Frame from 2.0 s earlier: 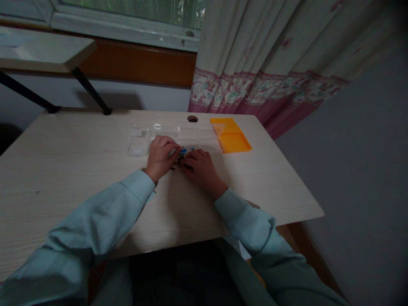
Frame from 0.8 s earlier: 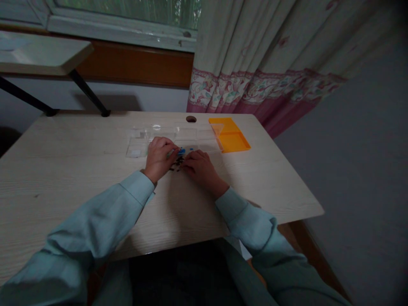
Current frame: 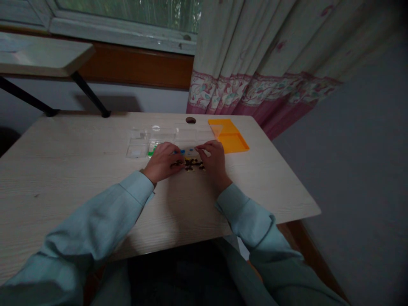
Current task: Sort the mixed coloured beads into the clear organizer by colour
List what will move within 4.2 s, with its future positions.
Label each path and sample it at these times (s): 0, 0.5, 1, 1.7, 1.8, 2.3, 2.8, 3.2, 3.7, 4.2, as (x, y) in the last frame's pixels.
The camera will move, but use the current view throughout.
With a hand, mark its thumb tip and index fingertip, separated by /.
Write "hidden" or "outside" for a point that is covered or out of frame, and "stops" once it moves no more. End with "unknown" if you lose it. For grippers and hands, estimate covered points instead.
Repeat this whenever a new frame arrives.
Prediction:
pile of black and yellow beads: (190, 163) (190, 163) (190, 163) (190, 163) (190, 163) (185, 164) (184, 165) (183, 166) (180, 167) (179, 167)
left hand: (184, 166)/(182, 162) (183, 168)/(182, 166) (183, 165)/(182, 164) (176, 149)/(179, 146) (174, 152)/(178, 146) (170, 172)/(173, 165) (177, 167)/(179, 160) (176, 164)/(181, 160) (172, 166)/(177, 161) (170, 164)/(174, 163)
right hand: (198, 148)/(197, 148) (197, 149)/(194, 148) (201, 149)/(198, 147) (201, 150)/(198, 146) (203, 151)/(197, 146) (203, 163)/(197, 162) (196, 163)/(189, 160) (193, 164)/(185, 160) (190, 165)/(181, 159) (187, 165)/(178, 159)

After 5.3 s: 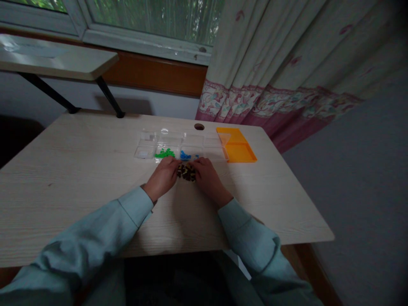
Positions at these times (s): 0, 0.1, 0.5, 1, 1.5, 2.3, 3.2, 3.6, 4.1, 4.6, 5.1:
black bead: hidden hidden hidden hidden (196, 171) (211, 153) (212, 157) (213, 158) (213, 158) hidden hidden
black bead: hidden hidden hidden hidden hidden hidden hidden (202, 176) (203, 176) (207, 163) (216, 153)
left hand: (177, 168)/(185, 163) (177, 169)/(186, 166) (183, 174)/(188, 167) (186, 181)/(188, 172) (186, 178)/(186, 174) (186, 180)/(188, 174) (186, 181)/(187, 175) (185, 179)/(187, 175) (186, 181)/(186, 174) (187, 179)/(185, 175) (185, 171)/(182, 172)
right hand: (198, 170)/(187, 164) (199, 169)/(189, 163) (197, 173)/(190, 171) (197, 173)/(192, 172) (200, 171)/(196, 171) (215, 156)/(214, 157) (199, 176)/(197, 175) (206, 177)/(204, 176) (207, 175)/(206, 176) (209, 162)/(209, 163) (218, 151)/(218, 154)

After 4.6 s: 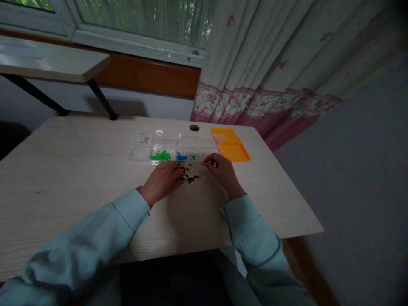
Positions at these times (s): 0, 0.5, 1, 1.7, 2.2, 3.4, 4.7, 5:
black bead: (203, 163) (212, 154) hidden hidden hidden hidden hidden hidden
left hand: (183, 180)/(182, 177) (181, 172)/(179, 173) (175, 165)/(176, 169) (179, 168)/(177, 175) (177, 174)/(175, 173) (177, 180)/(174, 176) stops
right hand: (205, 163)/(206, 163) (213, 152)/(214, 154) (210, 152)/(208, 155) (182, 174)/(180, 172) (211, 152)/(213, 154) (209, 154)/(208, 157) (181, 176)/(177, 173) (181, 177)/(178, 174)

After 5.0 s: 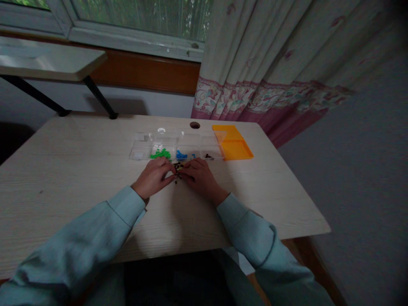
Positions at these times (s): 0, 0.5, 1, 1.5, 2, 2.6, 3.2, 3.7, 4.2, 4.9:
black bead: hidden (181, 170) (205, 151) (208, 153) hidden hidden hidden hidden hidden hidden
left hand: (176, 177)/(175, 174) (176, 171)/(176, 170) (178, 176)/(177, 175) (179, 182)/(177, 180) (178, 177)/(174, 176) (176, 166)/(174, 162) (175, 167)/(178, 165) (170, 165)/(175, 160) (170, 166)/(175, 161) (180, 180)/(181, 173)
right hand: (181, 176)/(178, 172) (182, 174)/(180, 172) (208, 152)/(207, 153) (211, 153)/(210, 155) (212, 152)/(210, 152) (179, 174)/(177, 170) (177, 176)/(178, 172) (210, 150)/(210, 152) (214, 151)/(212, 152) (205, 154)/(202, 154)

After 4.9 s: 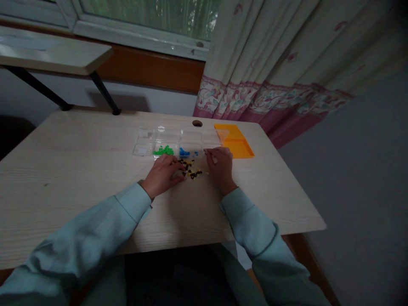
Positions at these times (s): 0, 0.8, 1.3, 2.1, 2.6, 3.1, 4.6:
left hand: (183, 177)/(184, 170) (182, 169)/(180, 169) (179, 161)/(178, 167) (179, 166)/(179, 164) (180, 171)/(180, 167) (181, 171)/(180, 168) (183, 210)/(181, 198)
right hand: (207, 152)/(205, 152) (194, 162)/(191, 161) (183, 167)/(181, 164) (213, 148)/(212, 149) (217, 150)/(215, 151) (216, 150)/(213, 151) (196, 160)/(193, 160)

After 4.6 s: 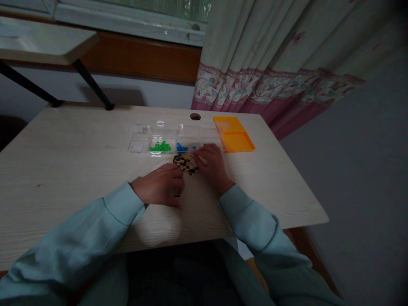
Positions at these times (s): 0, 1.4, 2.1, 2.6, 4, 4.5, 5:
left hand: (181, 207)/(179, 195) (178, 160)/(176, 168) (175, 159)/(174, 167) (177, 162)/(177, 167) (176, 157)/(176, 163) (180, 160)/(179, 169) (180, 162)/(180, 165)
right hand: (194, 156)/(191, 155) (180, 168)/(178, 162) (215, 141)/(217, 147) (222, 139)/(224, 152) (183, 167)/(179, 156) (181, 167)/(181, 168) (218, 141)/(218, 147)

